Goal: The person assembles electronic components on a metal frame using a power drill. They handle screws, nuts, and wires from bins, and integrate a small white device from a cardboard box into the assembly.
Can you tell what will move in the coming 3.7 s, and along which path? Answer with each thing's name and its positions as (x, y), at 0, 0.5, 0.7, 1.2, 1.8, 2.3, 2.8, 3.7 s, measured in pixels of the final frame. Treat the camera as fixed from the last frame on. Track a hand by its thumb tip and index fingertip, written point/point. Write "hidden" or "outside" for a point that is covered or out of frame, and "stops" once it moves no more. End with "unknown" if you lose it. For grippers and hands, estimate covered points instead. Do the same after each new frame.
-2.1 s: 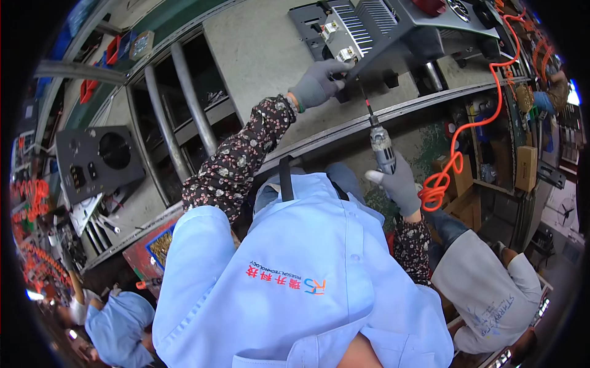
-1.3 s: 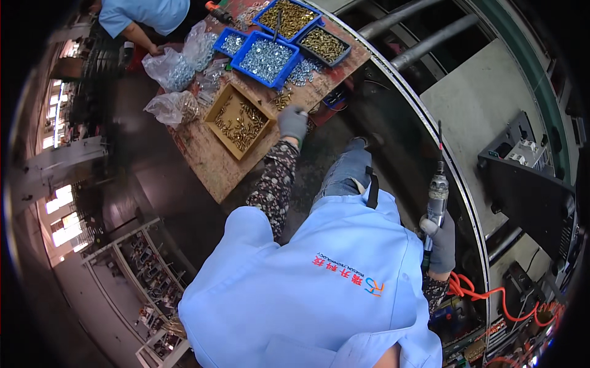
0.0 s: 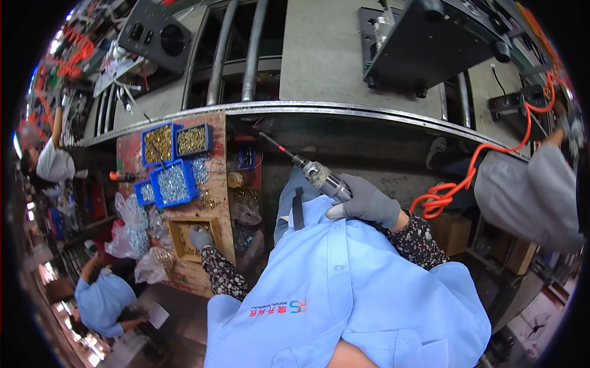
pneumatic screwdriver with orange hose: (324, 180) (327, 176) (324, 173) (331, 138) (335, 120) (341, 135) (343, 131) (351, 130)
dark metal frame with heat sink: (429, 44) (429, 44) (429, 44) (429, 44) (429, 44) (403, 23) stops
brass screw: hidden hidden hidden (301, 67) (330, 37) (357, 75) (362, 79) (365, 78)
left hand: (200, 230)/(196, 228) (166, 214)/(160, 208) (214, 131)/(214, 122) (301, 61)/(302, 61) (334, 33)/(338, 40) (342, 61)/(345, 59) (339, 61)/(347, 60) (345, 79)/(353, 74)
right hand: (330, 215)/(333, 193) (332, 215)/(333, 186) (327, 212)/(331, 182) (320, 173)/(339, 153) (316, 143)/(337, 133) (322, 152)/(342, 148) (324, 147)/(341, 146) (333, 146)/(352, 147)

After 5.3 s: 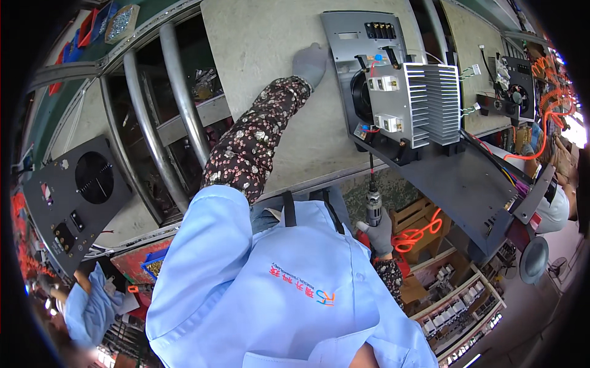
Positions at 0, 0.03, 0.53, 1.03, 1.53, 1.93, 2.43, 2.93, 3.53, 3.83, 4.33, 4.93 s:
pneumatic screwdriver with orange hose: (373, 204) (374, 204) (375, 199) (373, 198) hidden hidden hidden hidden (373, 194) (391, 198) (450, 154) (466, 24)
dark metal frame with heat sink: (429, 152) (429, 152) (429, 153) (430, 152) (406, 89) (416, 85) (416, 85) (417, 90) (414, 82) (510, 203) (493, 144) (484, 124)
left hand: (324, 58)/(321, 56) (323, 59)/(320, 57) (364, 141)/(365, 134) (356, 148)/(363, 138) (367, 138)/(373, 128) (370, 134)/(376, 124) (370, 133)/(375, 124) (367, 134)/(373, 125) (352, 117)/(349, 100) (510, 184)/(535, 163) (508, 147)/(517, 124) (506, 173)/(497, 172)

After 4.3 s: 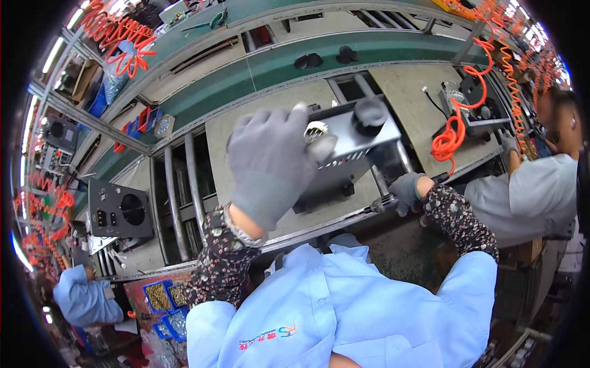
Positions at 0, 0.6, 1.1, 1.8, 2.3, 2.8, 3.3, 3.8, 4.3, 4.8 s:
pneumatic screwdriver with orange hose: (384, 203) (355, 80) (293, 85) (302, 80) stops
dark metal frame with heat sink: (336, 152) (330, 139) (321, 149) (307, 249) (299, 216) (289, 231) (271, 207) (283, 194) (296, 183) (282, 181)
colored wire bundle with white connector: hidden hidden (318, 190) (313, 264) (290, 239) (285, 261) (255, 238) (268, 207) (283, 199) (278, 196)
left hand: (328, 139)/(305, 117) (304, 155)/(277, 156) (311, 134)/(275, 166) (235, 209)/(167, 236) (206, 256)/(188, 259) (216, 290)/(208, 285) (208, 265)/(211, 257) (225, 213)/(230, 218) (219, 206)/(228, 201) (231, 190)/(231, 197)
right hand: (404, 215)/(399, 197) (366, 101)/(361, 90) (300, 97)/(294, 90) (300, 117)/(303, 115) (311, 113)/(317, 115) (329, 108)/(335, 110) (369, 71)/(373, 67) (370, 67)/(378, 60) (354, 76)/(357, 69) (317, 112)/(323, 104)

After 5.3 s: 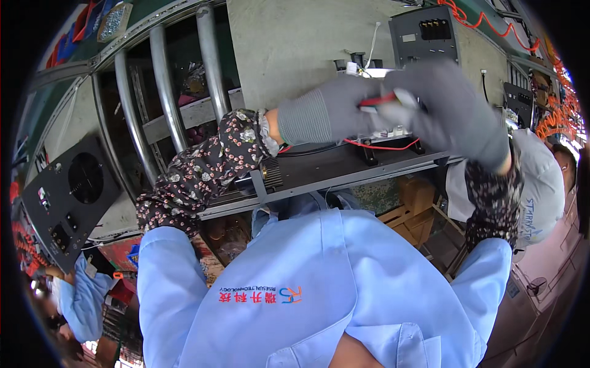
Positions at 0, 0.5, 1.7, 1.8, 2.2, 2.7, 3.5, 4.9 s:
colored wire bundle with white connector: (378, 101) (371, 82) (274, 95) (272, 68) (224, 76) stops
handful of brass screws: hidden hidden hidden hidden (217, 278) (217, 278) (217, 278) (218, 253)
left hand: (386, 129)/(386, 106) (369, 107)/(351, 113) (252, 69)/(257, 72) (244, 62)/(241, 59) (244, 212)/(250, 204) (301, 257)/(301, 252) (242, 275)/(243, 272) (226, 249)/(217, 256)
right hand: (388, 105)/(395, 88) (400, 74)/(405, 64) (449, 128)/(452, 117) (446, 122)/(449, 111) (364, 144)/(356, 123) (268, 284)/(261, 283) (215, 238)/(208, 232) (206, 237)/(201, 235)

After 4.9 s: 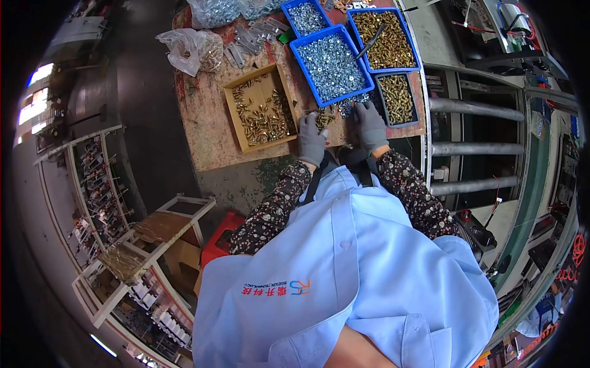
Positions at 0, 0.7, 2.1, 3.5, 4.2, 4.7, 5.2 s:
handful of brass screws: (324, 119) (324, 116) (316, 106) (428, 231) hidden hidden hidden
handful of silver washers: (352, 107) (358, 109) (377, 155) (432, 247) hidden hidden hidden
left hand: (325, 131)/(316, 115) (323, 128)/(318, 116) (322, 105)/(320, 103) (422, 230)/(433, 226) (429, 230)/(431, 226) (350, 143)/(346, 142) (328, 130)/(318, 121)
right hand: (355, 114)/(356, 106) (361, 105)/(356, 101) (384, 147)/(381, 137) (425, 239)/(429, 236) (429, 234)/(435, 230) (407, 195)/(411, 186) (339, 118)/(338, 113)

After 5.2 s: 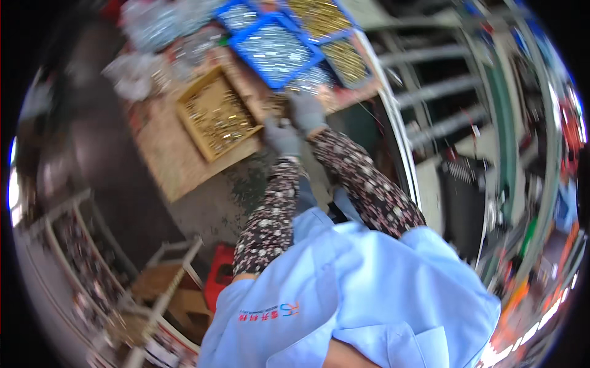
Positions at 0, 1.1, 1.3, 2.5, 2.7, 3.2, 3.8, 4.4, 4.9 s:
red plastic stool: (221, 274) (221, 274) (221, 274) (221, 296) (223, 278) stops
small white finned device: hidden hidden hidden hidden hidden hidden hidden (250, 281) (251, 311)
left hand: (283, 120)/(271, 114) (299, 149)/(295, 143) (275, 184)/(273, 183) (282, 235)/(282, 231) (300, 233)/(300, 230) (298, 241)/(297, 234) (276, 252)/(278, 245) (271, 234)/(273, 224) (265, 262)/(261, 257)
right hand: (289, 104)/(288, 100) (400, 122)/(402, 119) (322, 44)/(323, 38) (219, 295)/(218, 292) (246, 292)/(245, 289) (254, 294)/(252, 293) (250, 283)/(249, 280) (249, 280)/(248, 277) (248, 307)/(246, 304)

